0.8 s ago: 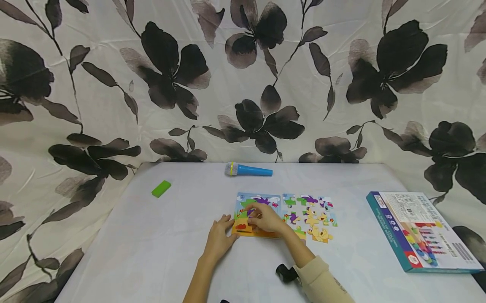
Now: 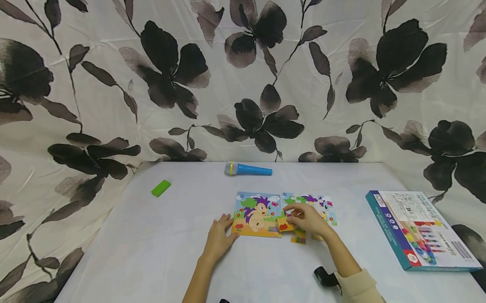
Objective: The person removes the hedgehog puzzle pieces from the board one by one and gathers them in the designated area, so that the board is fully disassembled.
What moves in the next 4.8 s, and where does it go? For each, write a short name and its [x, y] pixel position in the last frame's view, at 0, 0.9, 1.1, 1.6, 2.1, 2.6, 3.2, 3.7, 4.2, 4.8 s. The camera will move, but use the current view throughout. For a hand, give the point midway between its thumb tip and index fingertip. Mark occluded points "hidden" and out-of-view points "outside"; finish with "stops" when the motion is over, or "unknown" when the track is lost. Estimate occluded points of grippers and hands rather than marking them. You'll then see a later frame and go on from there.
orange corner puzzle piece with red apple: [285, 225] [337, 230] [337, 233] [336, 238] [338, 239] [343, 242] stops
right hand: [277, 215] [328, 220] [329, 223] [325, 229] [328, 231] [333, 233] [335, 236] stops

